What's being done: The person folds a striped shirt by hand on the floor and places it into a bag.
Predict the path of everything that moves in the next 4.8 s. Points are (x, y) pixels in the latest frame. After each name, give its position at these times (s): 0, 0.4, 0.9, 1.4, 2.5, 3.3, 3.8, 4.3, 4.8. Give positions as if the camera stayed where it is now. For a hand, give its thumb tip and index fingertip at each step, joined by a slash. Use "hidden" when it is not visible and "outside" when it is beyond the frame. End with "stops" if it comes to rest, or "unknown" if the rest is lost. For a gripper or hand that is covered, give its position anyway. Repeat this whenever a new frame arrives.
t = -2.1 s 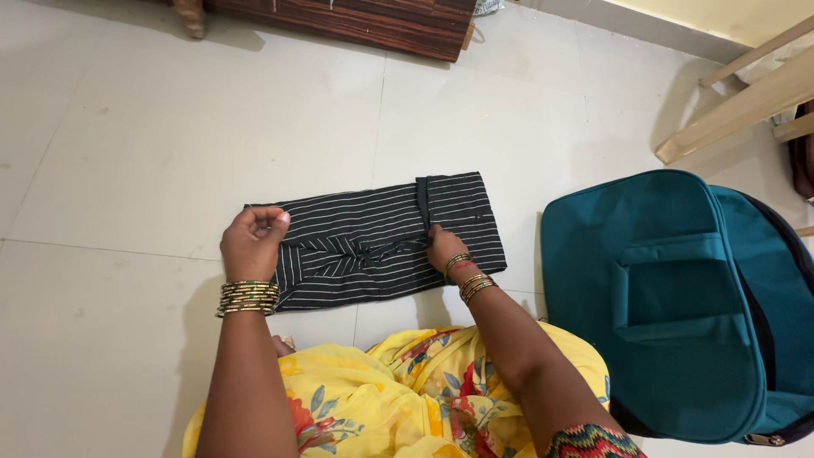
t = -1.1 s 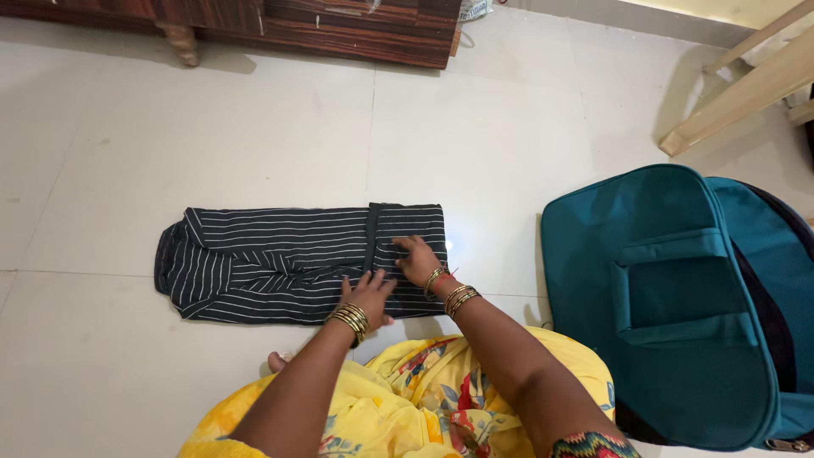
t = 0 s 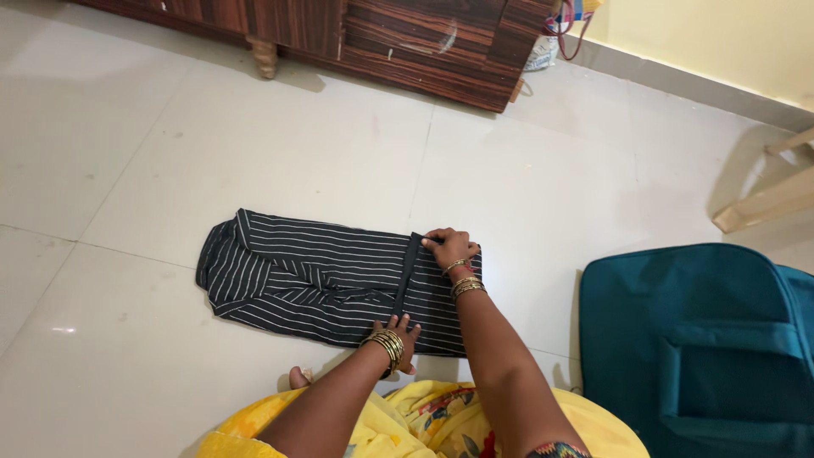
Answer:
right hand: (422, 243)/(426, 240) (444, 224)/(447, 218) (467, 274)/(470, 249) (470, 272)/(473, 237) (400, 269)/(413, 243) (447, 275)/(474, 256) stops

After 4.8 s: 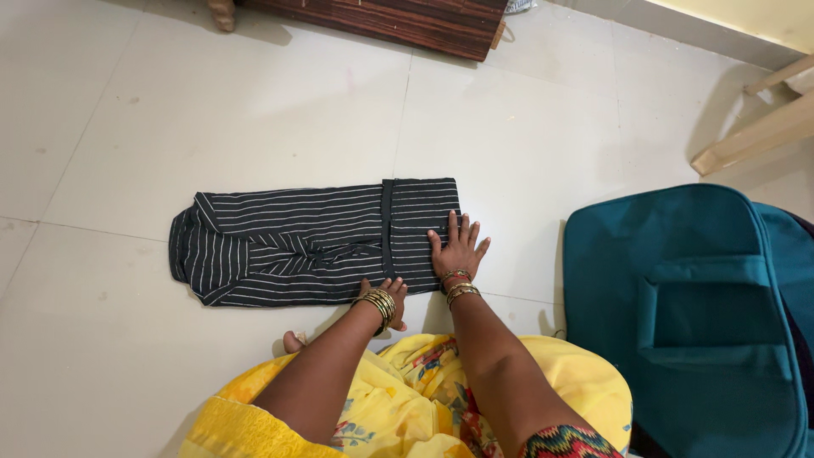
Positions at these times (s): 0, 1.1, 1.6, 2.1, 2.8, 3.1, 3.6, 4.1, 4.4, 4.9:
left hand: (406, 328)/(405, 285) (404, 289)/(391, 280) (360, 224)/(338, 200) (297, 222)/(276, 196) (249, 234)/(207, 203) (253, 232)/(212, 203) (279, 269)/(236, 239) (284, 293)/(247, 252) stops
right hand: (431, 232)/(454, 213) (412, 224)/(447, 200) (365, 241)/(386, 208) (367, 242)/(388, 210) (369, 237)/(387, 204) (372, 226)/(388, 194) (373, 222)/(388, 191) (377, 222)/(393, 191) (374, 222)/(392, 192) (296, 269)/(308, 233)

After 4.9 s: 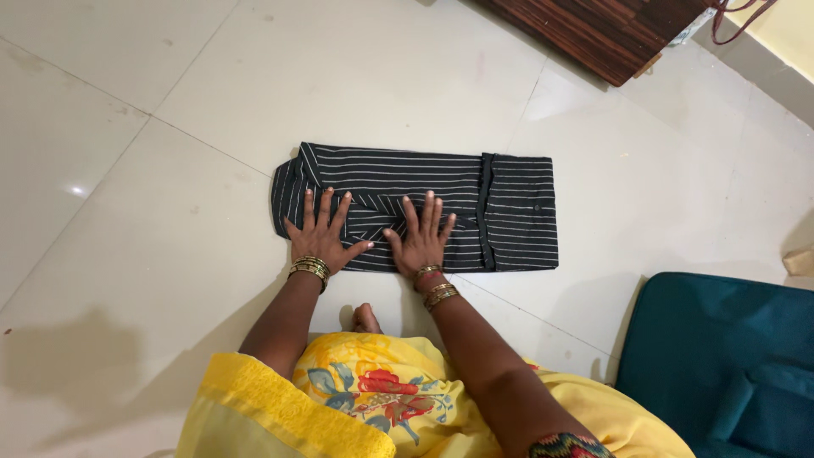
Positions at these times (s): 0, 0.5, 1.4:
right hand: (387, 232)/(408, 200) (451, 212)/(476, 186) (474, 220)/(501, 199)

